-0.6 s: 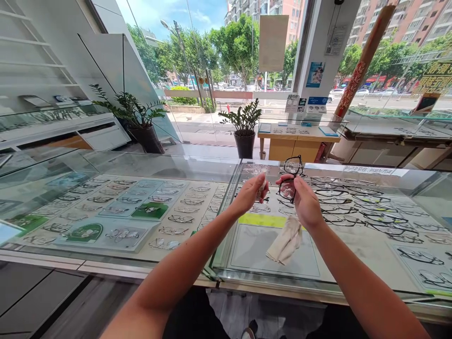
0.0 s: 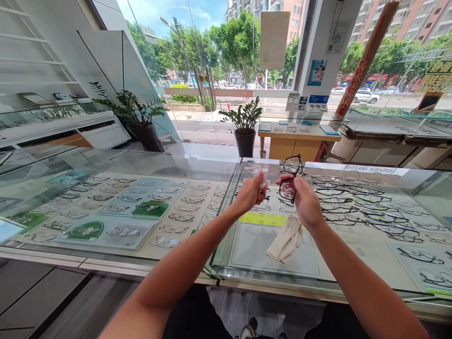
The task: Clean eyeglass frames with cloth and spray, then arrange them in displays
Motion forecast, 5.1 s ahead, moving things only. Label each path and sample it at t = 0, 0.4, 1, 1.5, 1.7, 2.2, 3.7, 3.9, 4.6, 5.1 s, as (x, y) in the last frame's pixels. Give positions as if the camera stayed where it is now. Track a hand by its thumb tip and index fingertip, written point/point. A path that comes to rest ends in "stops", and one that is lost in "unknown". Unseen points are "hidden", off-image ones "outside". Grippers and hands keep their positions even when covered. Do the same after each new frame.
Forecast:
black-framed eyeglasses: (290, 178) (290, 177) (288, 178) (288, 179) (289, 179) (290, 178) (314, 165) stops
small spray bottle: (261, 186) (254, 180) (252, 176) (253, 178) (252, 176) (219, 162) (218, 176) stops
left hand: (265, 169)/(264, 193) (254, 163)/(258, 185) (254, 162)/(257, 172) (255, 164)/(259, 173) (255, 165)/(257, 173) (227, 154)/(223, 162) (277, 195)/(271, 196) (292, 236)/(288, 230) (290, 225)/(286, 227) (298, 217)/(282, 222)
right hand: (294, 176)/(282, 178) (294, 176)/(282, 180) (292, 177)/(279, 181) (292, 177)/(280, 181) (293, 177)/(280, 181) (293, 177)/(282, 180) (319, 163)/(304, 166) stops

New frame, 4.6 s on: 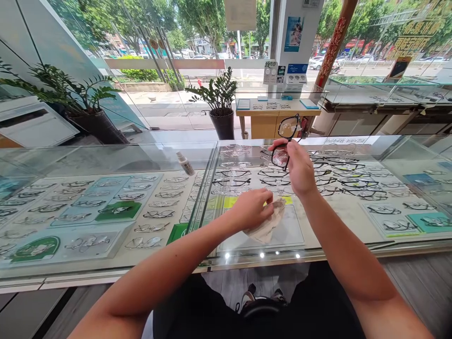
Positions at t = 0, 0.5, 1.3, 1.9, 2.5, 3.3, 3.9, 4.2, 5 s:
black-framed eyeglasses: (285, 142) (288, 141) (278, 145) (273, 151) (279, 150) (278, 152) (266, 162) stops
beige cleaning cloth: (266, 223) (266, 218) (241, 176) (238, 179) (243, 184) (253, 190) (239, 201) (239, 203) (237, 199)
left hand: (272, 206)/(268, 208) (279, 197)/(263, 205) (232, 151)/(240, 156) (235, 155)/(237, 146) (240, 170)/(237, 163) (251, 185)/(242, 187) (246, 184)/(229, 186) (242, 185)/(225, 186) (243, 182)/(224, 184)
right hand: (290, 139)/(275, 145) (292, 139)/(277, 144) (285, 146)/(269, 153) (277, 152)/(263, 160) (284, 150)/(271, 159) (285, 153)/(269, 165) (267, 162)/(255, 174) (268, 163)/(257, 174) (269, 163)/(259, 178)

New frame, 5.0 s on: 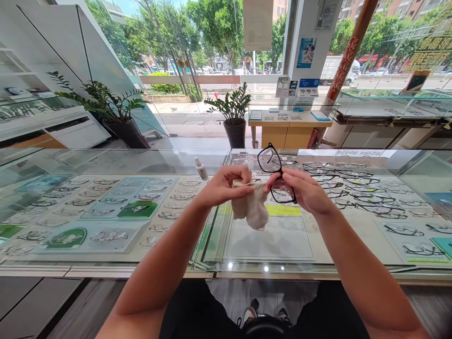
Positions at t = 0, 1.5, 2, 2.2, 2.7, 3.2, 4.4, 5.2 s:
black-framed eyeglasses: (278, 173) (291, 163) (289, 166) (286, 168) (274, 176) (275, 172) (276, 175) (278, 174)
beige cleaning cloth: (251, 204) (270, 188) (254, 185) (253, 184) (247, 186) (250, 192) (254, 197) (254, 197)
left hand: (257, 190)/(238, 190) (256, 175)/(256, 170) (248, 165)/(246, 160) (245, 163)/(242, 157) (249, 167)/(245, 161) (258, 178)/(249, 174) (268, 189)/(268, 187) (268, 184)/(265, 184)
right hand: (282, 173)/(272, 186) (294, 164)/(280, 173) (290, 166)/(279, 177) (289, 168)/(278, 180) (276, 178)/(263, 187) (264, 188)/(265, 182) stops

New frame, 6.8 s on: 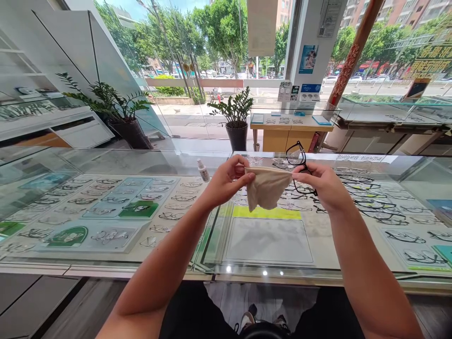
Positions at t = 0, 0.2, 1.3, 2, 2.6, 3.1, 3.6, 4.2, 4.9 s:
black-framed eyeglasses: (302, 168) (300, 168) (298, 167) (266, 183) stops
beige cleaning cloth: (267, 187) (266, 186) (252, 186) (260, 172) (257, 179) (261, 174) (261, 184) stops
left hand: (257, 177)/(248, 173) (256, 172)/(248, 171) (247, 162)/(241, 169) (260, 171)/(250, 176) (262, 175)/(254, 178) (261, 173)/(254, 164) (266, 175)/(263, 180) (266, 178)/(259, 180) (264, 175)/(261, 184)
right hand: (291, 175)/(293, 176) (290, 175)/(291, 175) (299, 158)/(286, 171) (265, 182)/(254, 191) (264, 183)/(253, 192) (267, 183)/(254, 194) (267, 183)/(255, 195) (266, 185)/(254, 196) (264, 182)/(255, 194)

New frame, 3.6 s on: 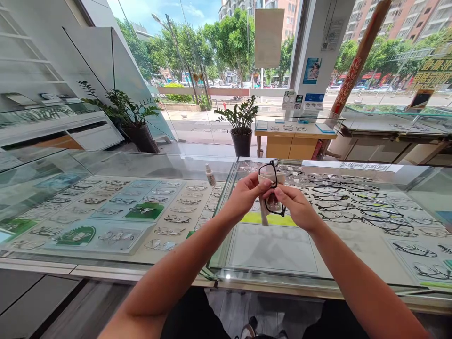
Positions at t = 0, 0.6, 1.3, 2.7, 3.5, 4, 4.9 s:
beige cleaning cloth: (268, 189) (268, 188) (267, 186) (259, 188) (261, 188) (261, 187) (263, 184)
left hand: (274, 181)/(270, 185) (274, 183)/(267, 185) (272, 180)/(269, 189) (276, 189)/(267, 181) (269, 177)/(273, 176) (274, 182)/(268, 184) (273, 188)/(267, 185)

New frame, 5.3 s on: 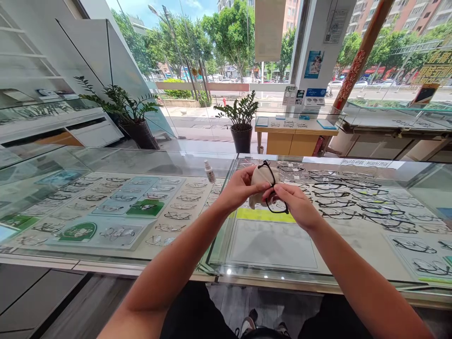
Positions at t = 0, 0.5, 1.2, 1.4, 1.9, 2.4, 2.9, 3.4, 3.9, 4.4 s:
black-framed eyeglasses: (271, 187) (273, 187) (285, 140) (283, 141) (282, 144) (276, 142) (275, 140) (282, 126) (285, 120) (287, 117)
beige cleaning cloth: (263, 181) (263, 182) (265, 141) (263, 144) (266, 144) (265, 136) (263, 138) (260, 139) (264, 157) (266, 153)
left hand: (274, 188)/(267, 182) (262, 171)/(263, 182) (274, 111)/(268, 131) (273, 130)/(271, 137) (268, 117)/(267, 137) (275, 120)/(268, 132) (277, 129)/(272, 127) (252, 105)/(261, 119) (275, 123)/(281, 145) (277, 125)/(280, 143)
right hand: (273, 185)/(264, 199) (273, 188)/(263, 202) (285, 135)/(276, 159) (284, 137)/(275, 156) (280, 142)/(272, 158) (276, 139)/(268, 154) (278, 134)/(268, 152) (288, 119)/(275, 131) (296, 110)/(274, 125) (297, 108)/(277, 122)

